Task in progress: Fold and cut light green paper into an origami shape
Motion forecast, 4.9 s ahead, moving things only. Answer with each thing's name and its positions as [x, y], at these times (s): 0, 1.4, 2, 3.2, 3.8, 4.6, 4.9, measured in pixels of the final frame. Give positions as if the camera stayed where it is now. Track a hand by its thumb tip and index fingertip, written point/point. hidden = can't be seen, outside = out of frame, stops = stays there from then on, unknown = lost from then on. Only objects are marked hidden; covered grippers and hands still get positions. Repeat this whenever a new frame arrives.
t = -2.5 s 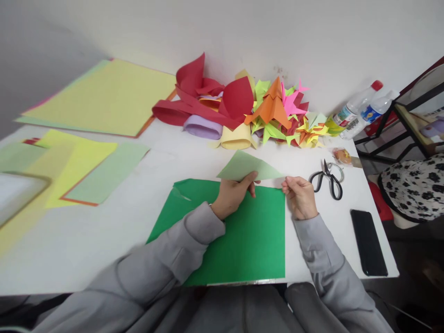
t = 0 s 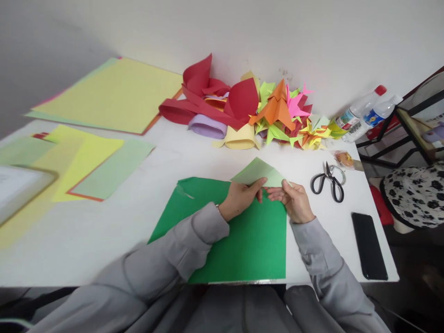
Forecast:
light green folded paper: [259, 173] [264, 175] [264, 174] [270, 174] [270, 169] [259, 172] [259, 168]
left hand: [267, 180]/[258, 197] [275, 187]/[270, 190] [277, 190]/[267, 193] [274, 187]/[265, 191] [274, 185]/[271, 192] [274, 189]/[267, 191] [273, 187]/[267, 191]
right hand: [283, 181]/[275, 190] [274, 191]/[274, 193] [274, 189]/[276, 193] [278, 186]/[280, 191] [279, 185]/[281, 188] [277, 187]/[285, 195] [279, 187]/[283, 193]

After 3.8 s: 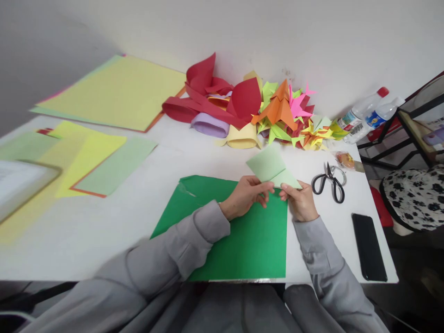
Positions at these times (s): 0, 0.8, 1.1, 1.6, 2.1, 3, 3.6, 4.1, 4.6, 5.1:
light green folded paper: [272, 168] [261, 171] [261, 167] [254, 165] [254, 165] [259, 168] [267, 168] [269, 163] stops
left hand: [276, 184]/[272, 191] [276, 188]/[268, 190] [275, 187]/[268, 190] [274, 184]/[268, 186] [275, 186]/[269, 186] [276, 188]/[270, 190] [273, 183]/[267, 187] [269, 175]/[268, 185] [267, 171]/[266, 181] [266, 171]/[263, 178]
right hand: [281, 185]/[282, 188] [279, 187]/[286, 194] [280, 187]/[284, 193] [292, 177]/[282, 189] [283, 181]/[280, 192] [276, 187]/[275, 193] [277, 188]/[279, 195] [278, 185]/[280, 195] [283, 182]/[286, 197] [283, 182]/[282, 196]

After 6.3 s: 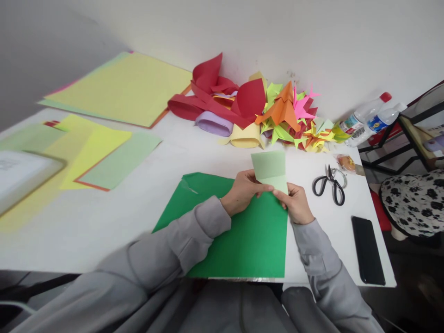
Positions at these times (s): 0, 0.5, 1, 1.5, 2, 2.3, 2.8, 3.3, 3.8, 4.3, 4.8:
left hand: [276, 189]/[266, 186] [271, 176]/[261, 179] [268, 174]/[261, 164] [265, 171]/[259, 163] [279, 189]/[270, 188] [278, 188]/[271, 187] [269, 175]/[262, 172] [265, 172]/[257, 167] [264, 169]/[257, 168] [263, 171]/[266, 167] [265, 172]/[261, 156]
right hand: [273, 191]/[283, 200] [277, 188]/[282, 199] [276, 188]/[288, 201] [277, 187]/[284, 201] [272, 193]/[274, 199] [272, 193]/[274, 199] [274, 191]/[281, 203] [276, 189]/[284, 201] [278, 187]/[278, 192] [289, 181]/[290, 177] [277, 191]/[287, 169]

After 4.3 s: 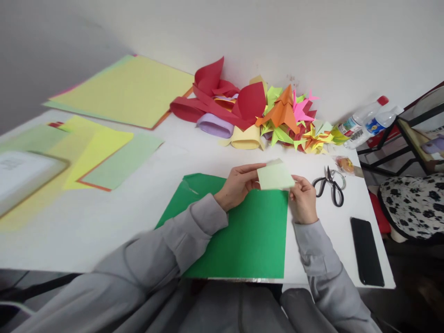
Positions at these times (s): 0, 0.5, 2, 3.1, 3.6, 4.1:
light green folded paper: [275, 176] [273, 174] [281, 183] [278, 182] [273, 167] [275, 169]
left hand: [263, 172]/[266, 168] [265, 173]/[260, 157] [272, 184]/[271, 177] [269, 177]/[266, 183] [270, 173]/[263, 177] [267, 168]/[262, 179]
right hand: [289, 182]/[289, 178] [277, 192]/[286, 170] [300, 178]/[286, 189] [277, 186]/[278, 196] [274, 173]/[275, 181] [278, 173]/[277, 188]

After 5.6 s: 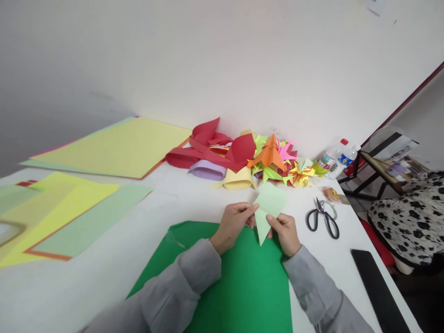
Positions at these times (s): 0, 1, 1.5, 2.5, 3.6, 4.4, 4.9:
light green folded paper: [268, 209] [270, 207] [272, 205] [282, 200] [288, 213] [264, 207] [263, 208]
left hand: [262, 206]/[253, 222] [262, 207]/[255, 218] [267, 214]/[259, 223] [269, 223]/[260, 231] [259, 203]/[256, 210] [259, 204]/[260, 203] [264, 214]/[264, 206]
right hand: [267, 216]/[267, 230] [270, 213]/[269, 226] [271, 212]/[271, 226] [278, 207]/[277, 220] [278, 211]/[278, 207] [268, 221]/[278, 201] [262, 226]/[266, 220]

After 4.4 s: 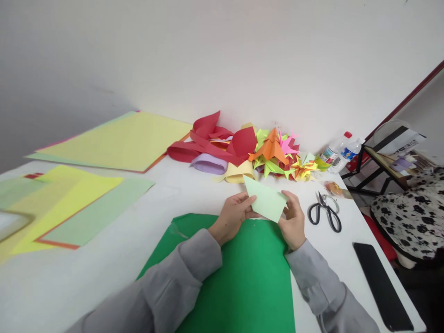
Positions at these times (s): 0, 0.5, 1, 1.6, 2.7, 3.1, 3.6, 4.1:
light green folded paper: [266, 200] [265, 201] [270, 203] [269, 205] stops
left hand: [261, 197]/[261, 196] [266, 207]/[265, 199] [272, 216]/[272, 207] [271, 216]/[270, 215] [270, 219]/[269, 217] [270, 217]/[267, 217] [271, 212]/[265, 216] [269, 210]/[261, 214]
right hand: [270, 214]/[280, 195] [264, 219]/[268, 213] [273, 208]/[275, 208] [274, 206]/[276, 204] [274, 207]/[275, 205] [274, 208]/[274, 209] [274, 207]/[274, 205] [273, 209]/[274, 210]

